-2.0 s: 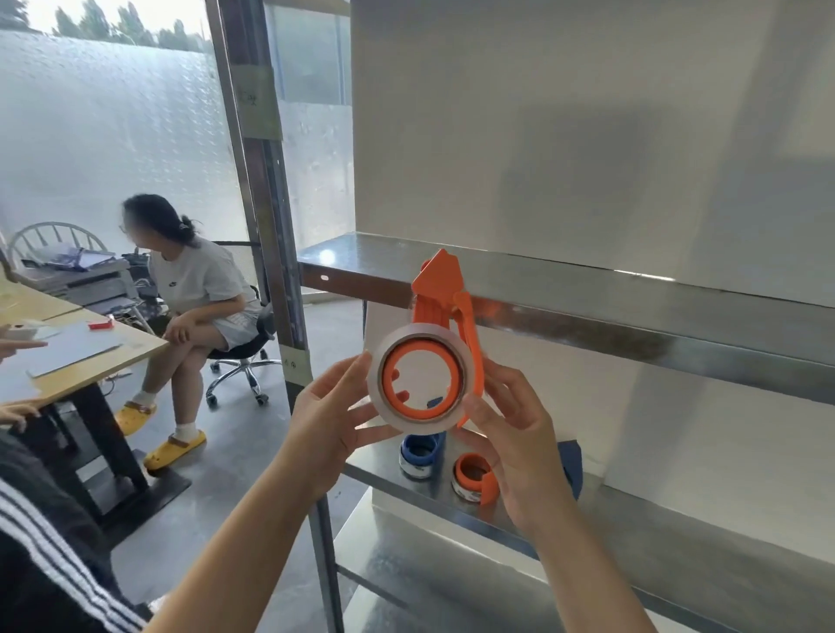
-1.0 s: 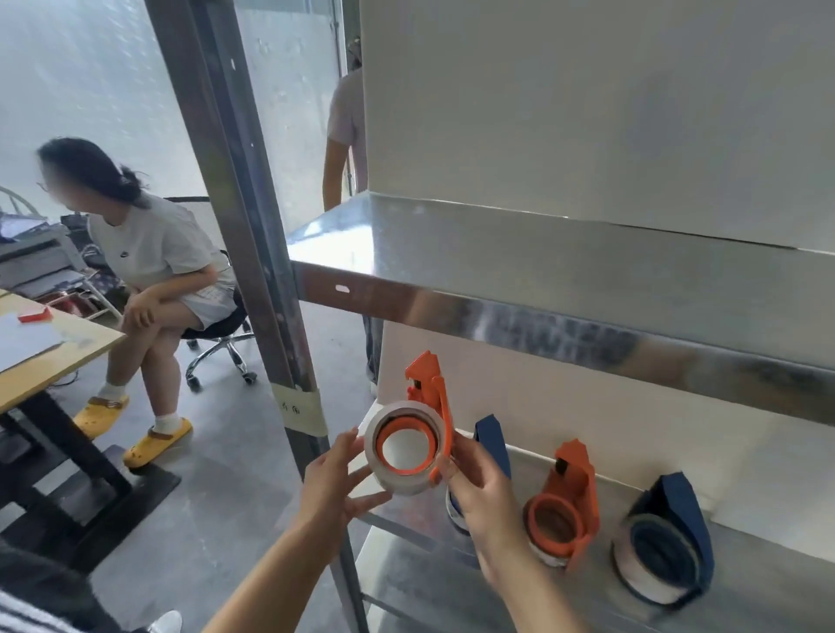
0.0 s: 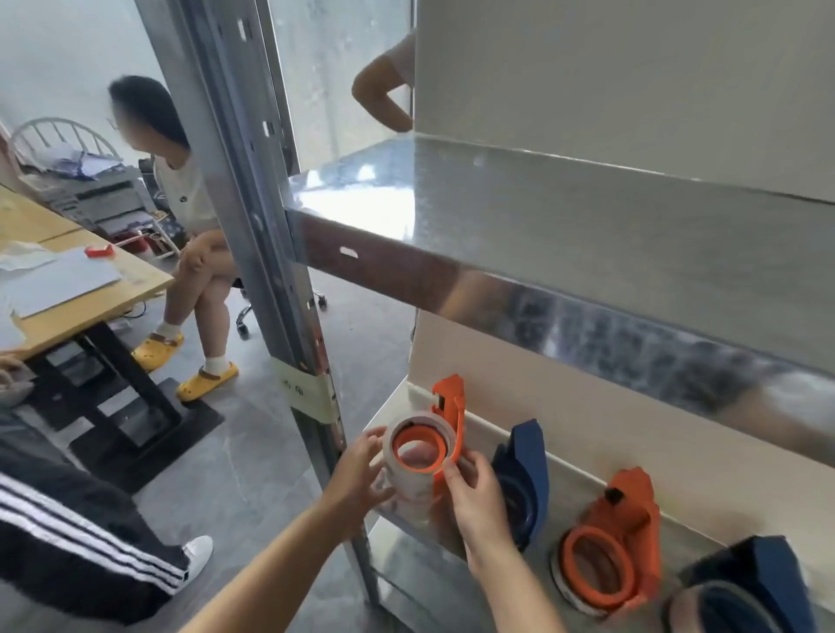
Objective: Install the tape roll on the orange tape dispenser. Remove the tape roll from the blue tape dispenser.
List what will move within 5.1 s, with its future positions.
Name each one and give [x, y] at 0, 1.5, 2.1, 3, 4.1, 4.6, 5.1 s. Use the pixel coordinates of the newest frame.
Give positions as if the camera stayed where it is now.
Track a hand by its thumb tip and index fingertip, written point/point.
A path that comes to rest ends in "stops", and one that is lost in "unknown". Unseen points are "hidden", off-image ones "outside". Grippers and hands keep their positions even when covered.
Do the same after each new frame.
blue tape dispenser: [522, 487] [513, 493] [561, 465] [622, 547] [555, 496] [524, 494] [509, 486]
narrow white tape roll: hidden [495, 540] [503, 469] [574, 568] [619, 526] [572, 512] [573, 505]
left hand: [387, 442]/[401, 432] [484, 528]/[493, 528] [490, 474]/[500, 473] outside/[586, 608] [496, 506]/[514, 491] [486, 495]/[496, 492] [475, 492]/[485, 486]
right hand: [439, 461]/[443, 452] [534, 509]/[535, 508] [584, 492]/[571, 492] [577, 587]/[578, 600] [605, 515]/[599, 508] [555, 507]/[562, 513] [543, 500]/[551, 503]

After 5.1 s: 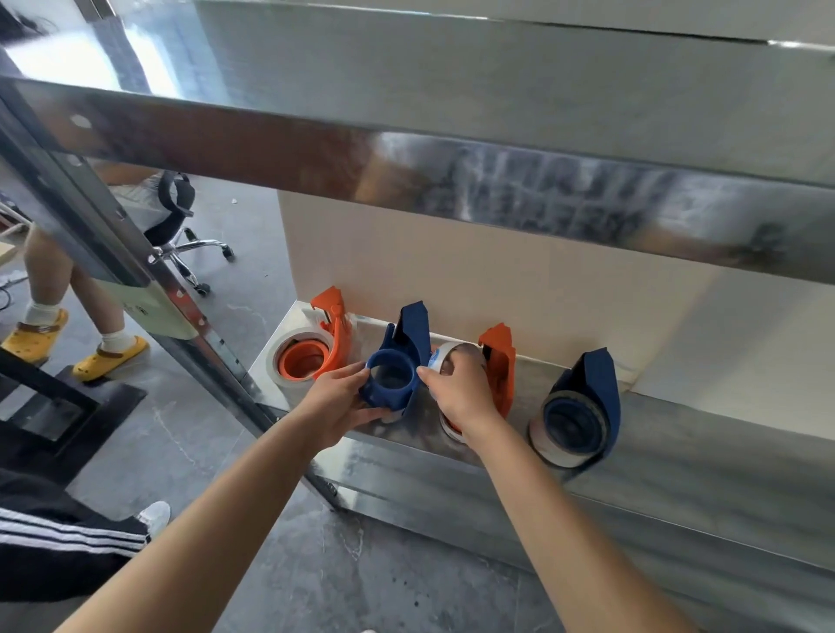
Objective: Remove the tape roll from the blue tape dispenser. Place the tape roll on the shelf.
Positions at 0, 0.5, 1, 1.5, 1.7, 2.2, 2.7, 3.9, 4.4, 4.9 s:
blue tape dispenser: [397, 363] [391, 387] [391, 387] [391, 387] [391, 387] hidden hidden hidden hidden hidden
narrow white tape roll: [451, 364] [463, 357] [506, 339] [734, 468] outside hidden hidden outside outside outside
left hand: [366, 375]/[378, 369] [377, 352]/[381, 336] [502, 325]/[511, 330] [723, 441]/[720, 452] outside unknown
right hand: [420, 364]/[428, 365] [435, 348]/[433, 352] [496, 328]/[474, 325] [719, 471]/[727, 475] outside unknown

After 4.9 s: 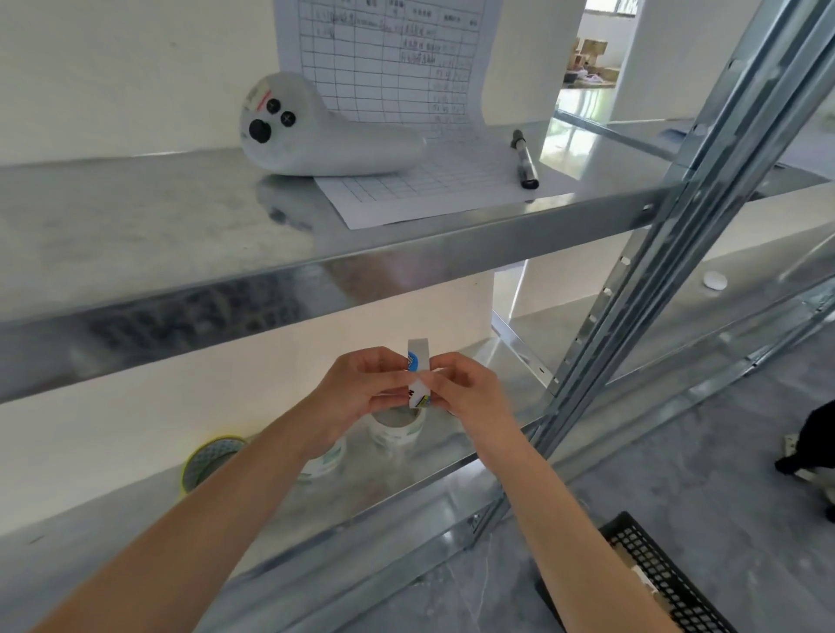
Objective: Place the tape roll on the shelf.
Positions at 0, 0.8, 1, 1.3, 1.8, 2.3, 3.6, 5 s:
narrow white tape roll: [417, 372] [328, 387] [368, 371] [429, 377] [413, 414] [405, 427] [405, 427] hidden
wide clear tape roll: [397, 426] [400, 401] [437, 374] [505, 372] [531, 399] [465, 373] outside hidden
left hand: [416, 376]/[416, 370] [326, 394]/[324, 387] [365, 378]/[362, 370] [424, 393]/[422, 385] [413, 427]/[414, 436] [462, 401]/[463, 385] outside unknown
right hand: [423, 373]/[420, 369] [410, 428]/[400, 423] [436, 404]/[433, 396] [501, 402]/[498, 393] [528, 428]/[521, 407] [460, 412]/[449, 394] outside unknown

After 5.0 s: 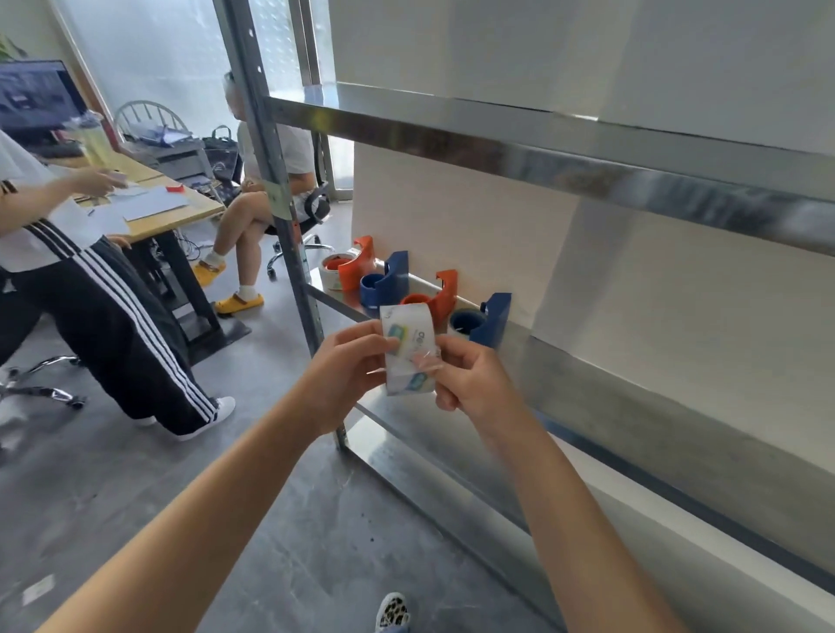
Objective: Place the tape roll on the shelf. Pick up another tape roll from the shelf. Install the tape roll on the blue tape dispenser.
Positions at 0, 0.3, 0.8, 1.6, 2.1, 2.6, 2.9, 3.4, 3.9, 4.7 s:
blue tape dispenser: [385, 285] [385, 285] [385, 285] [385, 285] [373, 277] [381, 278] [385, 275] [372, 206] [363, 191] [347, 177]
wide clear tape roll: [408, 348] [387, 282] [372, 235] [366, 234] [376, 249] [392, 256] [397, 259] [380, 232] [356, 221] [339, 211]
left hand: [395, 341]/[409, 334] [377, 275]/[390, 268] [365, 228]/[369, 222] [349, 247]/[354, 244] [368, 284]/[368, 287] [378, 270]/[373, 279] [376, 270]/[381, 275] [359, 229]/[367, 233] [348, 213]/[365, 222] [339, 195]/[355, 216]
right hand: [416, 354]/[408, 343] [393, 287]/[385, 275] [376, 236]/[373, 231] [367, 238]/[366, 238] [377, 252]/[376, 247] [391, 260]/[392, 257] [395, 262]/[399, 258] [377, 229]/[381, 231] [355, 220]/[355, 219] [325, 223]/[331, 203]

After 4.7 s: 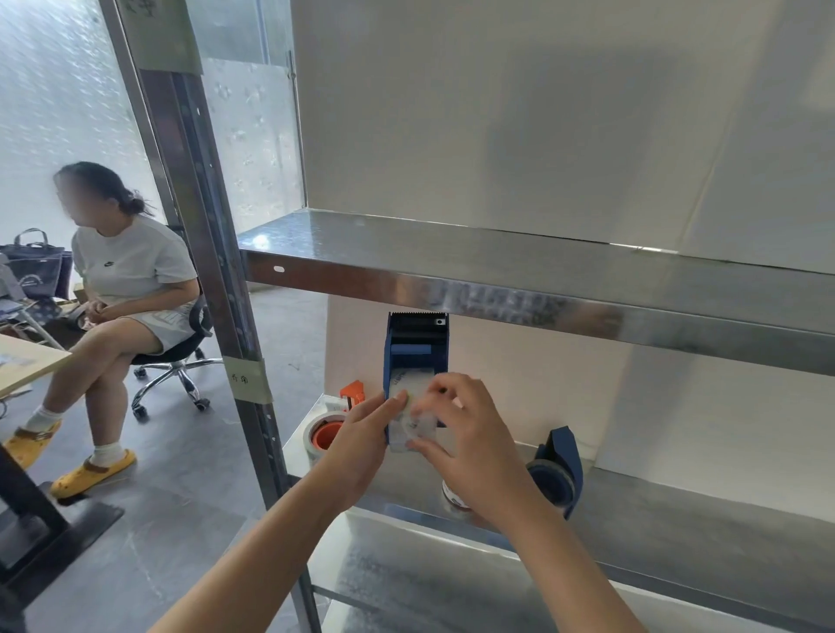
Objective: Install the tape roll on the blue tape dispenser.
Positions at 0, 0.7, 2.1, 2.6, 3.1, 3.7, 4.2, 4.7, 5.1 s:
blue tape dispenser: [416, 359] [427, 358] [433, 387] [405, 410] [517, 465] [515, 459] [501, 463] [473, 391] [437, 336]
wide clear tape roll: [412, 410] [428, 407] [434, 432] [394, 456] [523, 544] [526, 543] [497, 547] [457, 459] [428, 411]
left hand: [412, 388]/[418, 402] [457, 420]/[442, 403] [469, 476]/[456, 447] [426, 514]/[421, 460] [562, 613]/[551, 536] [565, 603]/[557, 557] outside/[541, 568] [501, 541]/[492, 504] [480, 507]/[462, 433]
right hand: [403, 437]/[407, 404] [439, 367]/[435, 373] [449, 364]/[442, 363] [414, 381]/[410, 380] [608, 296]/[610, 296] [598, 264]/[598, 266] [540, 263]/[543, 266] [504, 286]/[503, 289] [470, 349]/[457, 346]

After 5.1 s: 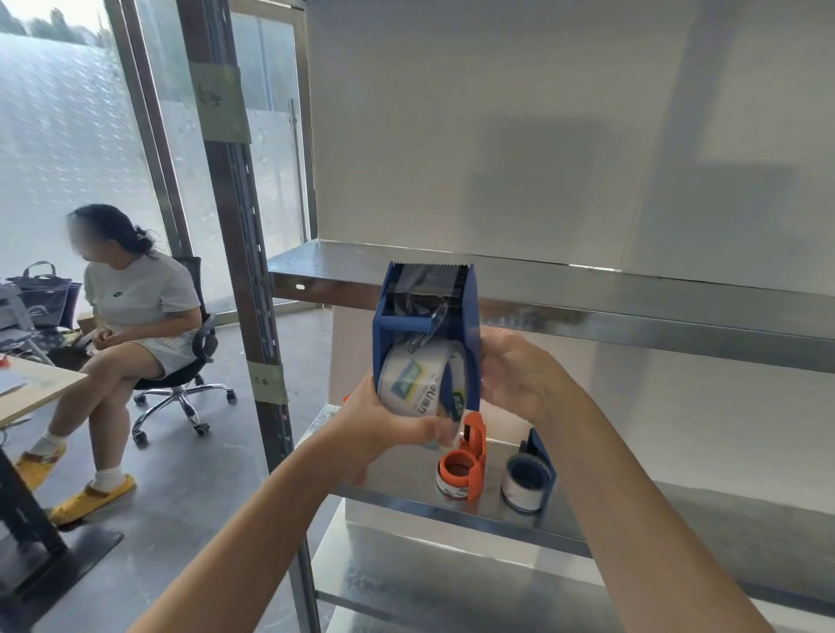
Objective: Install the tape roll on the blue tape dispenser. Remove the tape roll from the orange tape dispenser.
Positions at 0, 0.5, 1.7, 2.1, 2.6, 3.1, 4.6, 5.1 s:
blue tape dispenser: [427, 329] [404, 318] [492, 384] [453, 387] [423, 403] [407, 417] stops
wide clear tape roll: [420, 381] [396, 358] [487, 415] [448, 408] [415, 420] [401, 430] stops
orange tape dispenser with narrow tape roll: [462, 465] [462, 465] [462, 465] [462, 465] [462, 465] [462, 465] [464, 460] [483, 436]
left hand: [457, 439]/[444, 390] [391, 362]/[390, 361] [442, 412]/[423, 404] [403, 406]/[402, 412] [387, 417]/[390, 427] [379, 431]/[392, 433] [442, 475]/[457, 456] [457, 432]/[470, 434]
right hand: [451, 339]/[441, 337] [452, 334]/[424, 324] [517, 411]/[514, 374] [479, 412]/[476, 392] [436, 432]/[437, 415] [417, 445]/[419, 427] [474, 463]/[480, 444] [500, 454]/[491, 434]

